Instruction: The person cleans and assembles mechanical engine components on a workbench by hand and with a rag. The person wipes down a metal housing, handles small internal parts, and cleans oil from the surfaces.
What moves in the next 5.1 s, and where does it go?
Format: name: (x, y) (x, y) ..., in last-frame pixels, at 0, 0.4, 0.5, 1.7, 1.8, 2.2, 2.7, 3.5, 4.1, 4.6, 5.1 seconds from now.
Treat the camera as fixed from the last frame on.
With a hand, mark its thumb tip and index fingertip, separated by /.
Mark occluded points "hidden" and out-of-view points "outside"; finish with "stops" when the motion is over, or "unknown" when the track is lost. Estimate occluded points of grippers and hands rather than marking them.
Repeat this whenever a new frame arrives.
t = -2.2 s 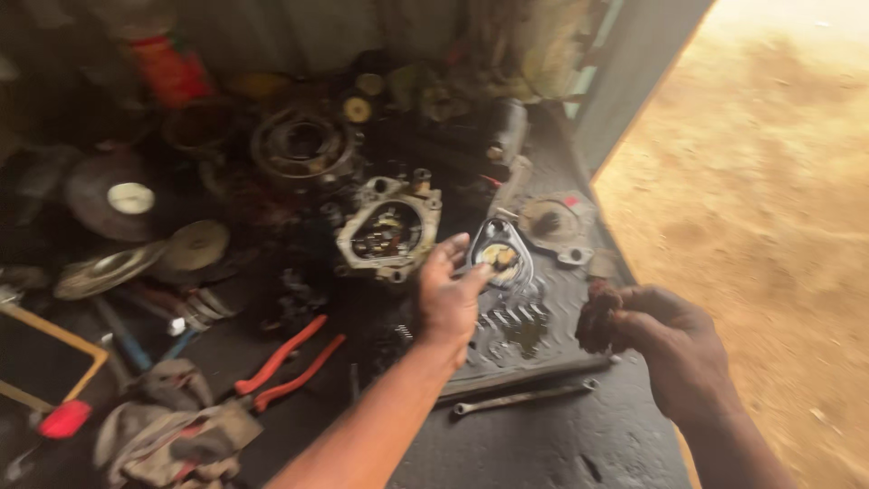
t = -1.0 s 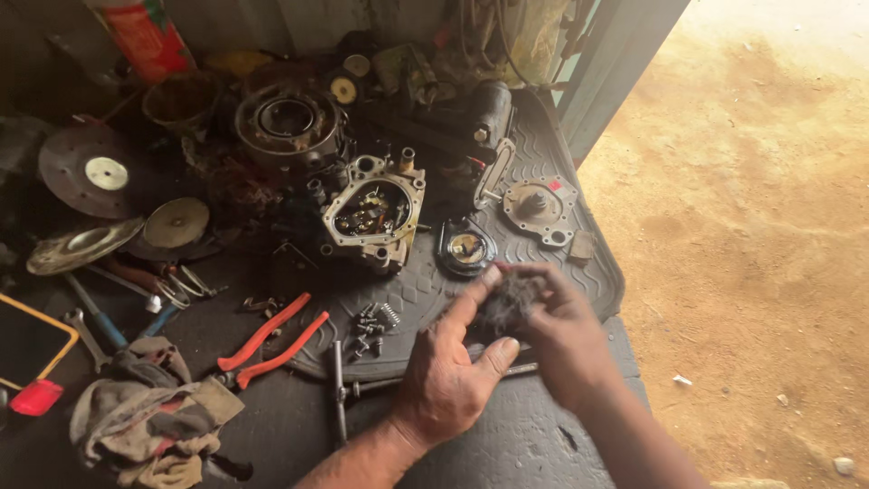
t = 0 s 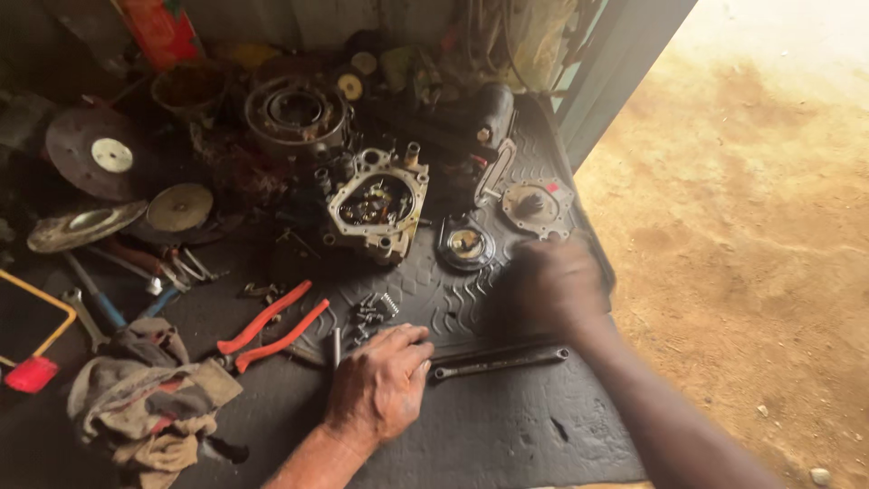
black oval cover with brass center: (464, 243) (464, 243) (464, 243) (481, 292) (474, 309) (459, 318) (460, 297) (472, 265) (481, 268) (438, 303) (298, 308)
dark and red cotton waste wad: (516, 292) (514, 300) (502, 296) (551, 263) (543, 239) (441, 253) (506, 304) (490, 250) (534, 330) (500, 323) (435, 337)
left hand: (424, 362)/(428, 346) (425, 363)/(430, 347) (430, 357)/(432, 344) (472, 309)/(480, 289) (465, 326)/(476, 305) (458, 332)/(463, 308) (458, 317)/(467, 290) (492, 287)/(468, 236) (495, 289)/(476, 245) (440, 315)/(427, 286) (319, 271)/(285, 229)
right hand: (518, 283)/(512, 271) (505, 304)/(509, 291) (517, 285)/(512, 269) (544, 275)/(534, 251) (536, 249)/(535, 224) (467, 256)/(442, 242) (521, 303)/(494, 295) (509, 255)/(484, 230) (543, 321)/(519, 310) (519, 339)/(496, 311) (458, 336)/(437, 307)

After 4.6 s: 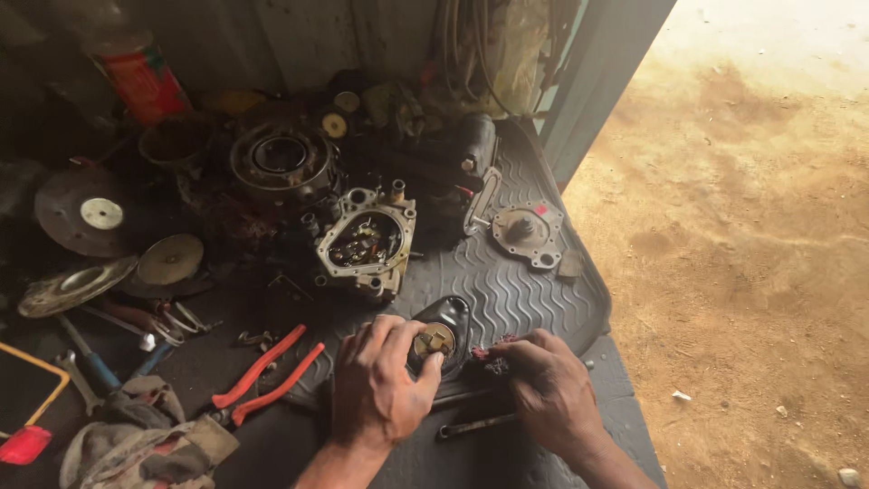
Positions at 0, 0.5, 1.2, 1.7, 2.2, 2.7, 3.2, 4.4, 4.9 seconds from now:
black oval cover with brass center: (436, 340) (294, 356) stops
dark and red cotton waste wad: (498, 361) (432, 381) (417, 278) (586, 320) (588, 318) (585, 319) (582, 317) (592, 315) (592, 316)
open metal pump housing: (365, 242) (365, 242) (379, 227) (536, 264) (554, 263) (548, 270) (526, 274) (538, 258) (539, 256)
left hand: (435, 359)/(419, 329) (308, 323)/(272, 282) (341, 210)/(328, 201) (498, 259)/(483, 243) (525, 257)/(510, 239) (534, 280)/(520, 262) (497, 291)/(480, 275) (514, 271)/(494, 255) (518, 268)/(498, 251)
right hand: (519, 376)/(493, 349) (456, 378)/(432, 350) (422, 296)/(408, 256) (589, 326)/(571, 294) (590, 326)/(569, 294) (587, 322)/(566, 296) (588, 329)/(566, 298) (595, 336)/(579, 296) (596, 335)/(581, 296)

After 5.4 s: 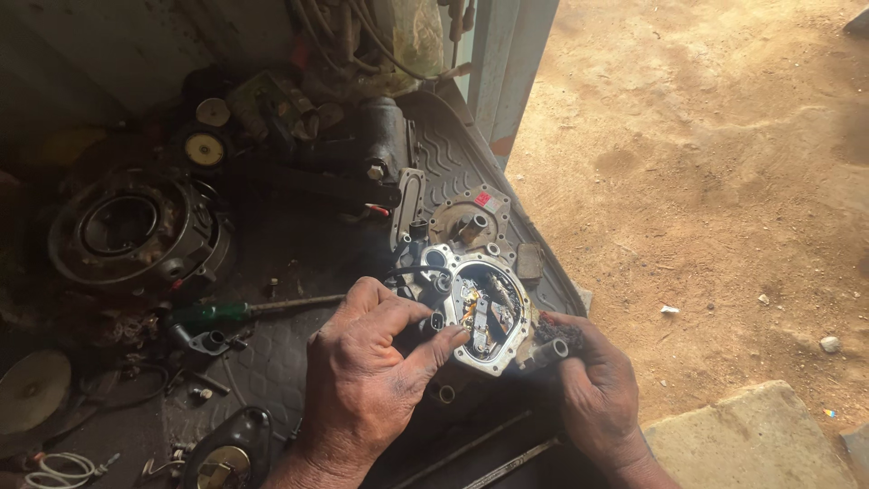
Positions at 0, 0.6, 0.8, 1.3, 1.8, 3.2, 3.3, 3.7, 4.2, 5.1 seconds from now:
dark and red cotton waste wad: (561, 340) (558, 340) (555, 343) (561, 341) (563, 339) (558, 349) (561, 351) (567, 348) (560, 350) (684, 367)
open metal pump housing: (483, 314) (482, 314) (463, 324) (469, 321) (463, 324) (465, 327) (467, 326) stops
left hand: (462, 339)/(432, 318) (453, 339)/(436, 322) (429, 354)/(408, 337) (436, 356)/(415, 340) (455, 398)/(400, 340) (463, 403)/(381, 325) (464, 401)/(381, 323) (467, 399)/(382, 321) (463, 399)/(381, 315) (467, 402)/(394, 310)
right hand: (572, 361)/(545, 318) (571, 361)/(545, 318) (573, 364)/(540, 319) (575, 361)/(543, 318) (579, 364)/(545, 316) (578, 365)/(547, 326) (579, 364)/(549, 326) (586, 367)/(557, 325) (574, 365)/(546, 328) (730, 340)/(689, 314)

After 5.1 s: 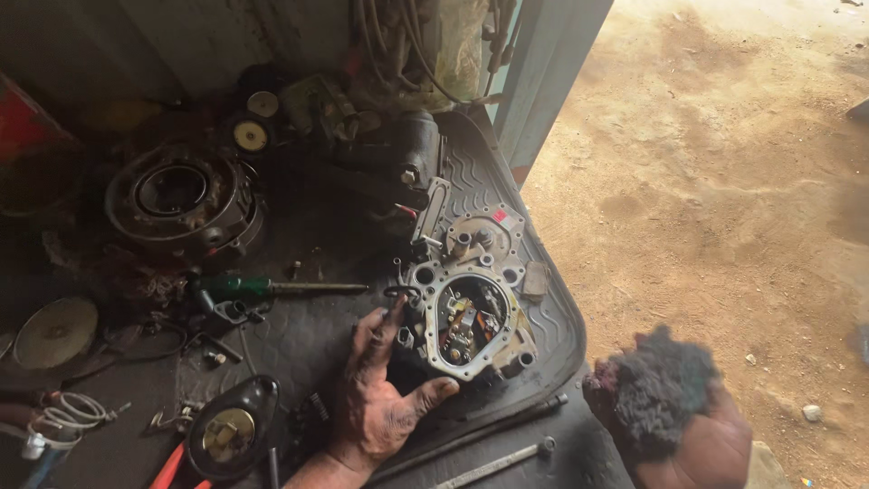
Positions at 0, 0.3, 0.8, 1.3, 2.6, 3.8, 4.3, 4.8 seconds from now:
dark and red cotton waste wad: (656, 390) (597, 324) (463, 266) (494, 336) (475, 365) (584, 270) (505, 422) (495, 430)
open metal pump housing: (468, 323) (467, 326) (449, 327) (456, 331) (454, 328) (466, 327) stops
left hand: (455, 393)/(400, 300) (465, 399)/(402, 296) (461, 376)/(392, 293) (453, 375)/(398, 298) (460, 371)/(400, 297) stops
right hand: (699, 369)/(665, 341) (616, 318)/(591, 292) (479, 281)/(452, 265) (514, 353)/(498, 331) (496, 387)/(467, 379) (575, 278)/(562, 283) (516, 434)/(518, 414) (504, 482)/(487, 440)

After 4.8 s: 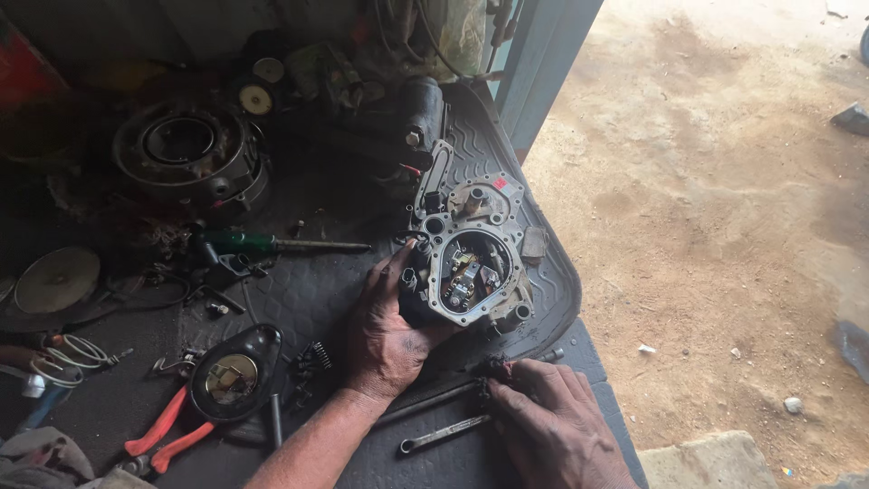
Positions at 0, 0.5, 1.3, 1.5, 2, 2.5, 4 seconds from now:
left hand: (466, 320)/(411, 243) (467, 320)/(410, 240) (468, 321)/(424, 242) (471, 321)/(437, 245) (464, 316)/(418, 236) (467, 316)/(420, 237) (423, 343)/(362, 260)
right hand: (504, 424)/(488, 384) (522, 430)/(494, 394) (524, 428)/(502, 401) (516, 429)/(495, 399) (523, 426)/(497, 391) (517, 418)/(491, 394) (506, 419)/(503, 348)

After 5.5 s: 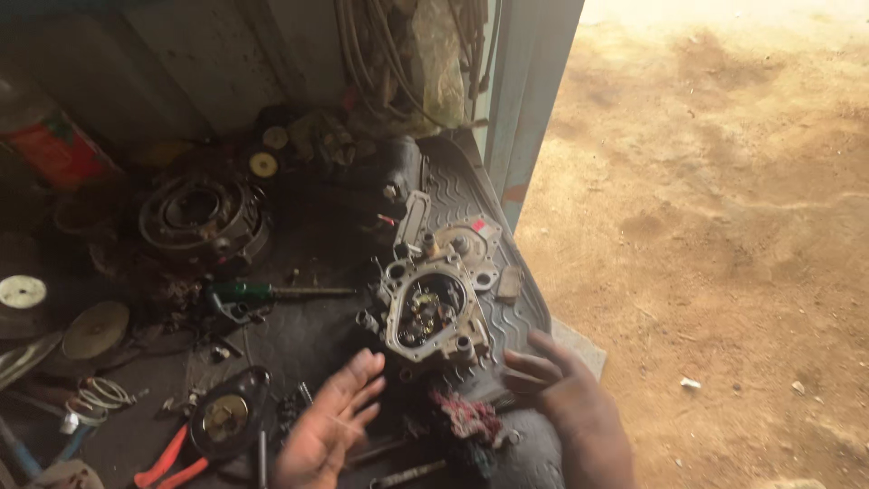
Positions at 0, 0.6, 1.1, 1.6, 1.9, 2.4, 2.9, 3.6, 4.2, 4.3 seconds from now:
dirty brown and red rag: (143, 280) (143, 280) (143, 280) (143, 280) (142, 250) (131, 258) (99, 269) (34, 305) (370, 386) (333, 377)
left hand: (317, 407)/(367, 359) (410, 460)/(391, 417) (395, 456)/(382, 417) (180, 284)/(106, 225) (184, 271)/(127, 213) (147, 279)/(117, 251) (89, 253)/(84, 253) (382, 362)/(378, 358) (306, 450)/(271, 389) (305, 435)/(269, 348)
right hand: (558, 379)/(521, 340) (515, 418)/(515, 394) (522, 415)/(517, 393) (513, 417)/(508, 395) (516, 415)/(508, 392) (513, 415)/(510, 388) (516, 413)/(515, 386) (490, 411)/(484, 384) (388, 334)/(372, 319) (372, 322)/(361, 302)

